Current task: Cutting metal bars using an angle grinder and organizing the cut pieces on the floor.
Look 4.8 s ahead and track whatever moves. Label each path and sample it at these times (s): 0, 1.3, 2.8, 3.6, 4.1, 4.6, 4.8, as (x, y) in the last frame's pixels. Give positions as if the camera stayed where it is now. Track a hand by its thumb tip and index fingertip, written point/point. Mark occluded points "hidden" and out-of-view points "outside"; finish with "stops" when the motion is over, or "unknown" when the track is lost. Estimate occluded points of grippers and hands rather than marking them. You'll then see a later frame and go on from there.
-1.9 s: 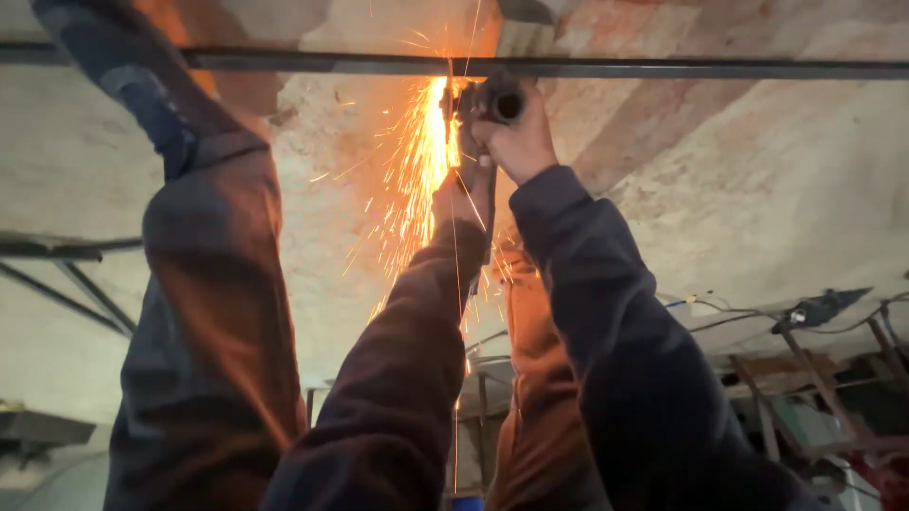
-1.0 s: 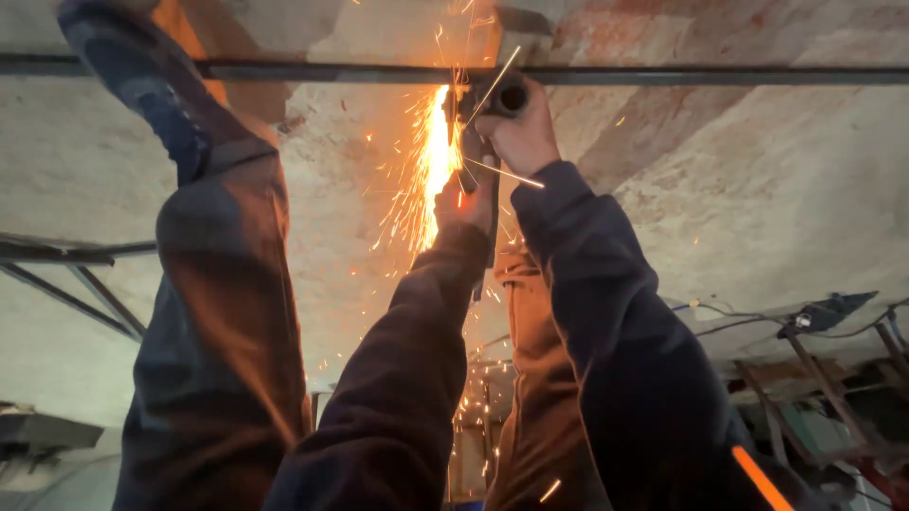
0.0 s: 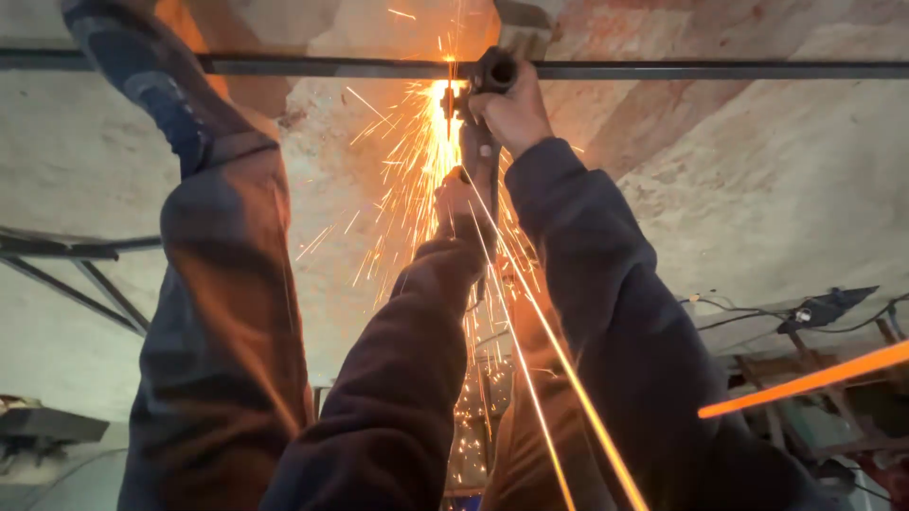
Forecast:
angle grinder: (479, 139) (484, 134) (558, 222) (540, 228) (559, 213) (574, 206) (580, 215)
long steel stock bar: (682, 70) (682, 70) (682, 70) (739, 33) (737, 21) (735, 6) (856, 13)
cut length of steel bar: (241, 64) (241, 64) outside outside outside outside outside
left hand: (490, 153)/(471, 177) (492, 146)/(475, 177) (389, 28)/outside (357, 1)/outside unknown
right hand: (479, 103)/(492, 68) (481, 92)/(487, 75) (580, 265)/(613, 261) (562, 256)/(588, 252) (560, 242)/(585, 240) (564, 243)/(591, 240) (571, 234)/(596, 234)

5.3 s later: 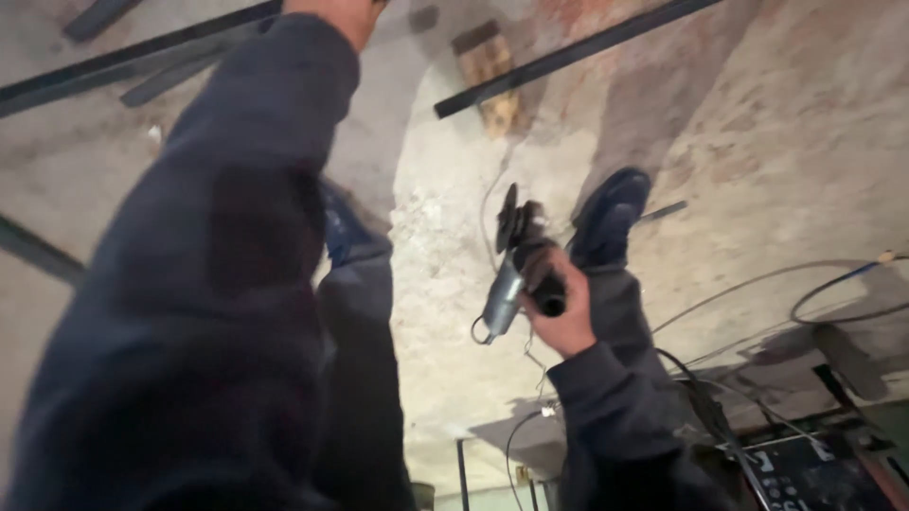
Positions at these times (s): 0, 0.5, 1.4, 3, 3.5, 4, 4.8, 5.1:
angle grinder: (516, 263) (497, 266) (528, 267) (457, 168) (403, 271) (470, 203) stops
long steel stock bar: (589, 48) (589, 48) (458, 87) hidden (518, 56) stops
cut length of steel bar: (169, 75) (186, 25) (186, 25) (186, 25) (186, 25) (186, 25) hidden hidden
right hand: (517, 296)/(533, 291) (515, 306)/(534, 301) (518, 306)/(531, 299) (599, 111)/(600, 89) (487, 77)/(480, 42) (281, 58)/outside outside (283, 1)/outside

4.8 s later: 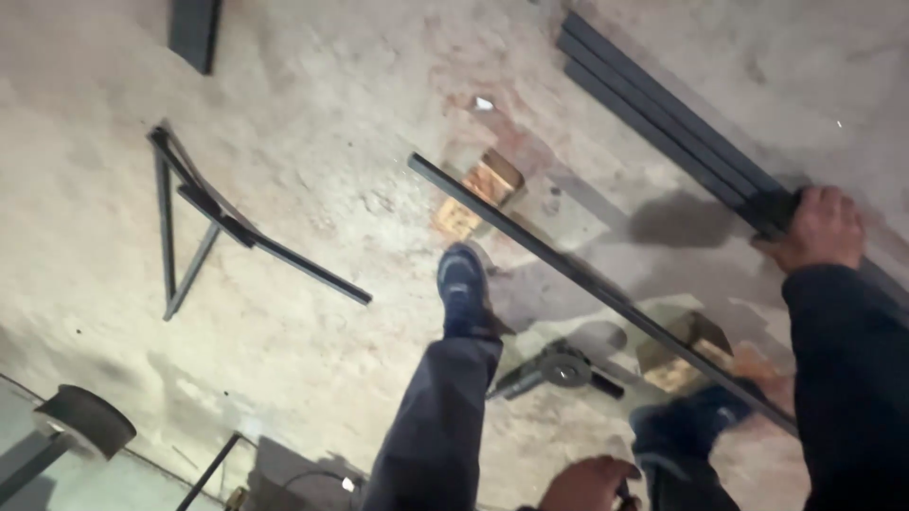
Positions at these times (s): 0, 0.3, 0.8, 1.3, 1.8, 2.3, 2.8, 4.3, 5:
bundle of steel bars: (746, 185) (755, 195) (720, 293) outside (370, 426) (361, 468) (369, 479) (394, 504) outside
left hand: (637, 500)/(635, 474) (653, 510)/(646, 482) outside/(598, 473) outside outside outside outside/(259, 510) (148, 392)/(141, 365) (209, 350)/(227, 318)
right hand: (759, 237)/(812, 204) (756, 241)/(806, 209) (729, 387)/(758, 333) outside (368, 491)/(324, 482) outside outside outside outside/(705, 476)

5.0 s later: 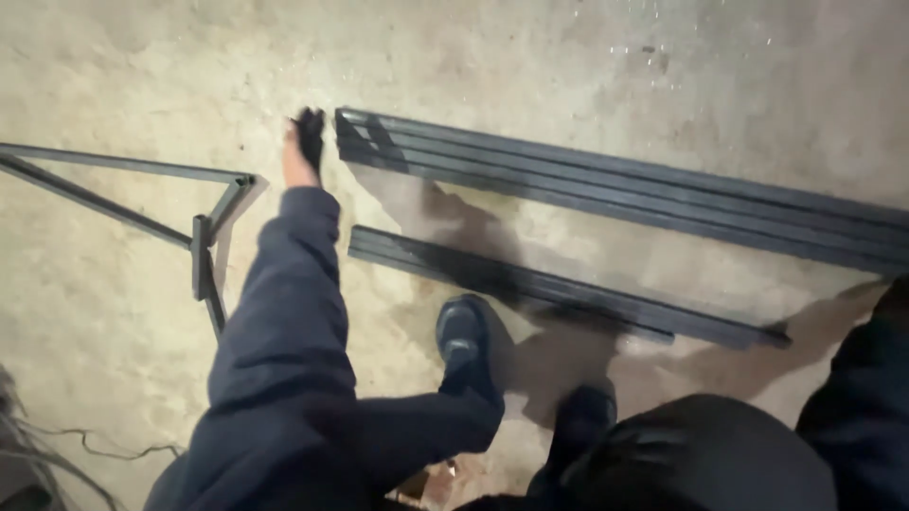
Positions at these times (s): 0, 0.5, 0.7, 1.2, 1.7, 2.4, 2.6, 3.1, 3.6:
bundle of steel bars: (625, 192) (560, 161) (488, 115) stops
medium-long steel bar: (561, 282) (561, 282) (561, 282) (450, 225) (468, 191) (491, 176) stops
medium steel bar: (540, 292) (540, 292) (540, 292) (438, 239) (455, 207) (460, 205) (449, 210) (468, 231) (421, 162)
short steel bar: (504, 295) (504, 295) (504, 295) (504, 295) (504, 295) (504, 295) (504, 295) (504, 295) (721, 285)
left hand: (286, 124)/(306, 107) (242, 147)/(250, 129) (319, 159)/(301, 133) (339, 248)/(333, 222) (363, 215)/(375, 190) (367, 217)/(381, 192) (360, 215)/(366, 199) (321, 300)/(295, 286) (295, 307)/(269, 301)

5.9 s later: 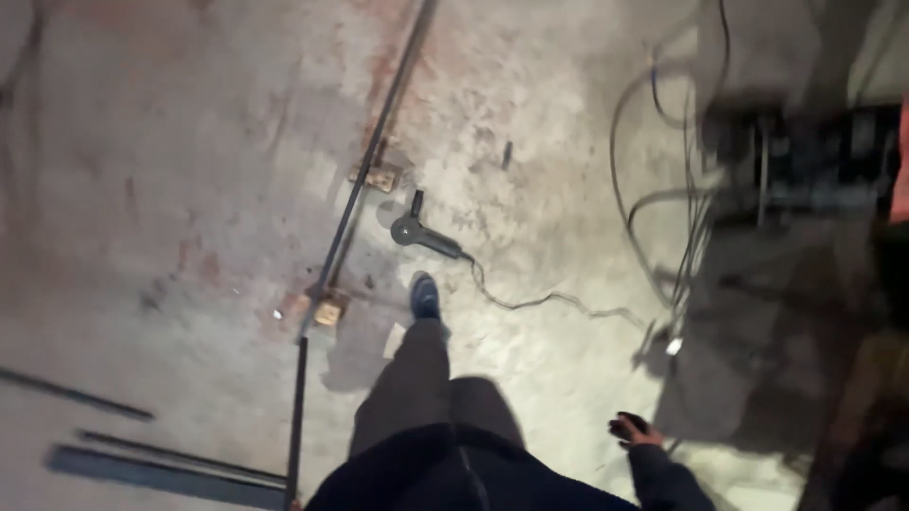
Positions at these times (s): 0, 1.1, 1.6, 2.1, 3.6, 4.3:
medium steel bar: (297, 423) (308, 331) (295, 338) (292, 340) (313, 323) (271, 395)
left hand: (312, 473)/(305, 497) (296, 419)/(283, 416) (276, 401)/(280, 407) (271, 403)/(274, 403) unknown
right hand: (621, 417)/(618, 414) (338, 296)/(326, 290) (321, 293)/(310, 289) (322, 293)/(311, 292) (335, 289)/(312, 281) (388, 282)/(388, 275)

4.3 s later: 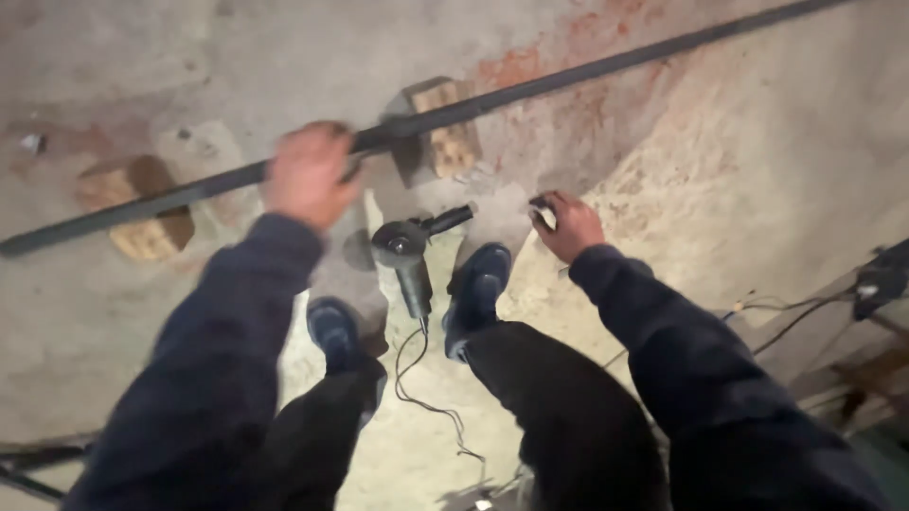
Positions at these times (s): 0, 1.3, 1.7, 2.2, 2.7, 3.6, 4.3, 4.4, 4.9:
medium steel bar: (227, 182) (448, 174) (375, 175) (341, 193) (318, 172) (298, 148) (300, 140) (299, 141) (236, 158)
small thin metal strip: (600, 244) (600, 244) (619, 260) (617, 249) (599, 65) (590, 35) (594, 30) (592, 31) (546, 51)
left hand: (362, 160)/(347, 129) (514, 174)/(487, 141) (396, 196)/(373, 181) (386, 195)/(371, 180) (413, 182)/(398, 157) outside/(12, 219) outside outside/(2, 219) outside
right hand: (532, 210)/(535, 201) (624, 278)/(635, 285) (637, 272)/(638, 281) (640, 253)/(634, 249) (551, 115)/(580, 110) (535, 85)/(556, 64) (543, 76)/(567, 78) (540, 79)/(567, 79) (510, 96)/(529, 90)

